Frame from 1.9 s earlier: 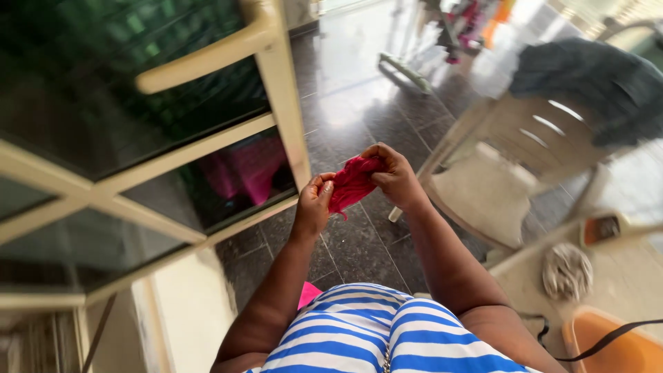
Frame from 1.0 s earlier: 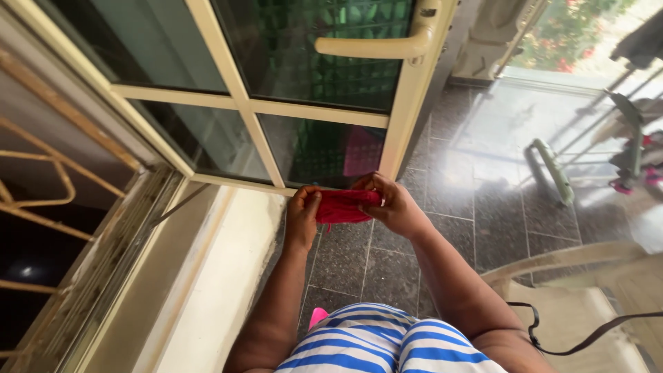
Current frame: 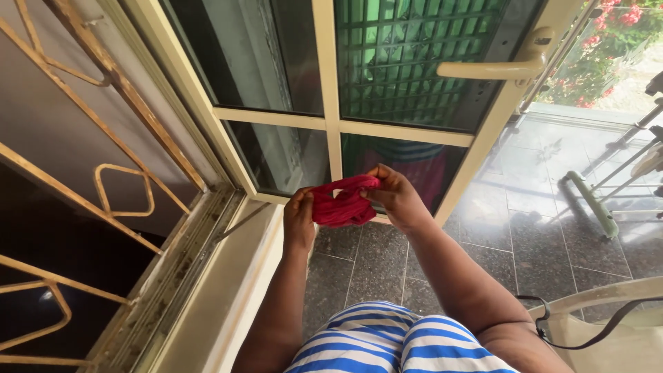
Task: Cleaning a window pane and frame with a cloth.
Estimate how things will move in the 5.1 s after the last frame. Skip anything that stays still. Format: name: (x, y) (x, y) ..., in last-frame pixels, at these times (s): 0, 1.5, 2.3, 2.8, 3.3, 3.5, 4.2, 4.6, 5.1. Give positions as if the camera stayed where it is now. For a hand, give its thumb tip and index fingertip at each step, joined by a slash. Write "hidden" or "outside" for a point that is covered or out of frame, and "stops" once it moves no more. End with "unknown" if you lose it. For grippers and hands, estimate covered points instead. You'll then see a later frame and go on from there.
red cloth: (343, 203) (297, 215) (318, 184) (361, 90) (373, 120) (372, 92) (376, 111) (394, 119) (396, 98)
cream-framed glass window sash: (328, 83) (328, 83) (328, 83) (328, 83) (328, 83) (328, 83) (328, 83) (328, 83) (319, 52)
left hand: (311, 193)/(321, 190) (273, 206)/(301, 195) (318, 183)/(321, 173) (399, 97)/(353, 70) (383, 109)/(374, 85) (380, 82)/(366, 50) (380, 118)/(372, 115) (370, 120)/(376, 105) (488, 82)/(496, 51)
right hand: (364, 191)/(365, 183) (302, 224)/(302, 216) (326, 207)/(320, 183) (433, 152)/(430, 142) (452, 147)/(447, 141) (448, 148)/(444, 142) (385, 132)/(386, 114) (393, 121)/(403, 105) (384, 97)/(395, 81)

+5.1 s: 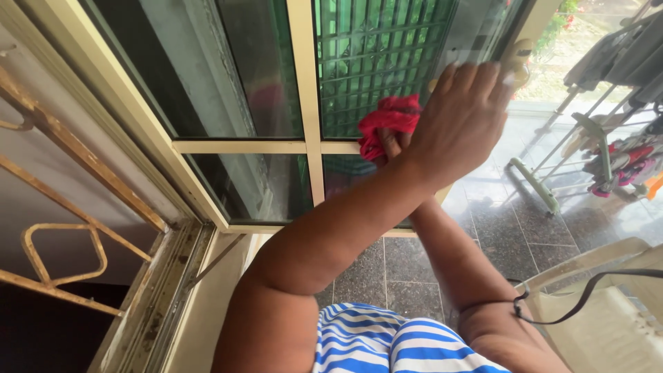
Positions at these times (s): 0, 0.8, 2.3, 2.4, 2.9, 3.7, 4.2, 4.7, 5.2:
red cloth: (387, 124) (348, 150) (339, 118) (342, 117) (426, 164) (415, 43) outside outside (447, 0)
cream-framed glass window sash: (308, 91) (303, 93) (238, 31) (241, 33) (235, 28) (241, 26) stops
left hand: (498, 108)/(503, 75) (487, 111)/(504, 79) (416, 101)/(423, 62) (427, 86)/(431, 59) (426, 98)/(424, 88) (426, 163)/(430, 147) (333, 135)/(337, 123) (299, 107)/(298, 92) (273, 112)/(270, 100)
right hand: (375, 125)/(384, 107) (349, 179)/(341, 164) (352, 143)/(359, 123) (350, 143)/(357, 123) (424, 180)/(437, 158) (410, 76)/(410, 63) (428, 23)/outside outside (442, 21)/outside

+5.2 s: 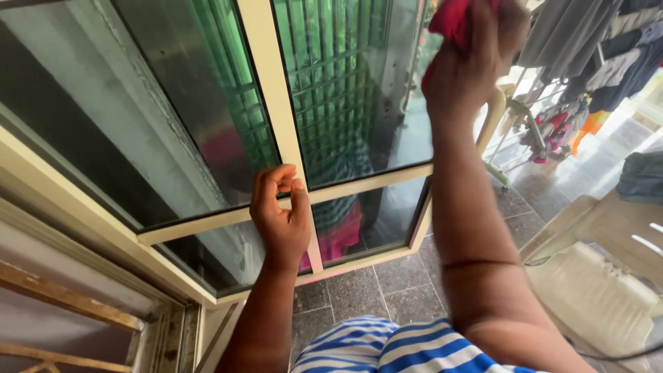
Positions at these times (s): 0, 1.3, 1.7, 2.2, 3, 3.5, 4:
red cloth: (454, 23) (457, 29) (435, 134) (401, 148) (382, 85) (349, 101) (349, 182)
right hand: (448, 43)/(458, 9) (468, 41)/(472, 3) (430, 138)/(437, 122) (406, 141)/(423, 130) (399, 109)/(398, 101) (368, 118)/(368, 105) (362, 197)/(353, 190)

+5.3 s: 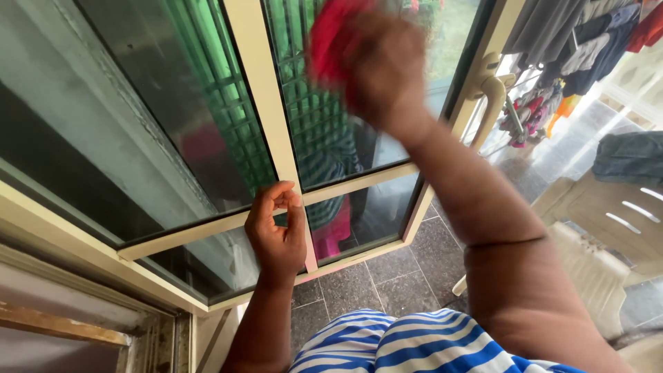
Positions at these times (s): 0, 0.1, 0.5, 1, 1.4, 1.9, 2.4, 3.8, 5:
red cloth: (337, 41) (405, 27) (423, 133) (346, 175) (438, 61) (288, 21) (367, 7) (300, 261) (228, 89)
left hand: (294, 197)/(291, 184) (292, 197)/(288, 184) (296, 197)/(293, 186) (305, 193)/(304, 185) (286, 200)/(286, 190) (284, 204)/(282, 192) (284, 207)/(280, 195) (277, 247)/(274, 230) (235, 242)/(234, 230)
right hand: (351, 74)/(349, 56) (412, 40)/(415, 3) (419, 131)/(426, 119) (349, 196)/(353, 190) (429, 77)/(437, 65) (314, 45)/(309, 25) (391, 19)/outside (300, 240)/(285, 231) (260, 93)/(239, 87)

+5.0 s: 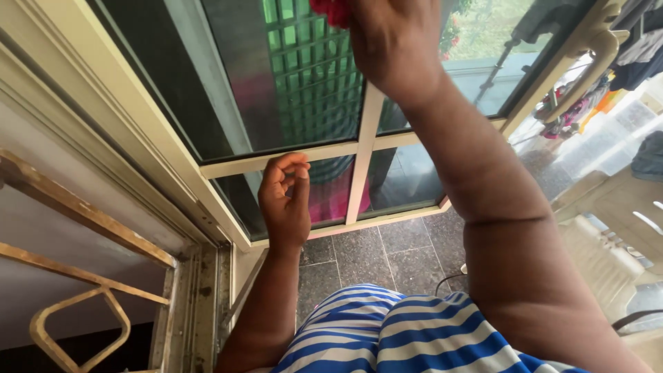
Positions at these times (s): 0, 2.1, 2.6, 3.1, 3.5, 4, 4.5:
red cloth: (331, 10) (331, 146) (296, 105) (266, 146) (249, 169) (202, 173) (117, 108)
left hand: (304, 168)/(303, 158) (280, 173)/(278, 162) (265, 190)/(264, 179) (239, 205)/(237, 194) (231, 205)/(229, 196) (218, 214)/(213, 204) (203, 231)/(198, 221)
right hand: (360, 19)/(344, 9) (346, 162)/(339, 154) (315, 130)/(299, 123) (313, 19)/(279, 12) (273, 169)/(260, 171) (216, 175)/(200, 169) (157, 121)/(118, 103)

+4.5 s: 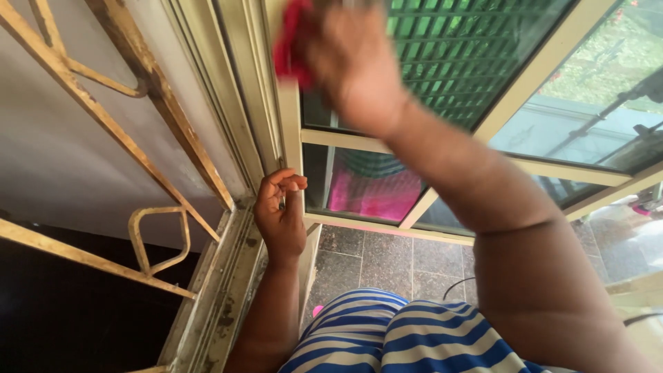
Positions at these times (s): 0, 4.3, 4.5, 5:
red cloth: (295, 44) hidden outside outside
left hand: (294, 182)/(293, 171) (334, 171)/(336, 160) (358, 165)/(361, 154) (376, 164)/(380, 152)

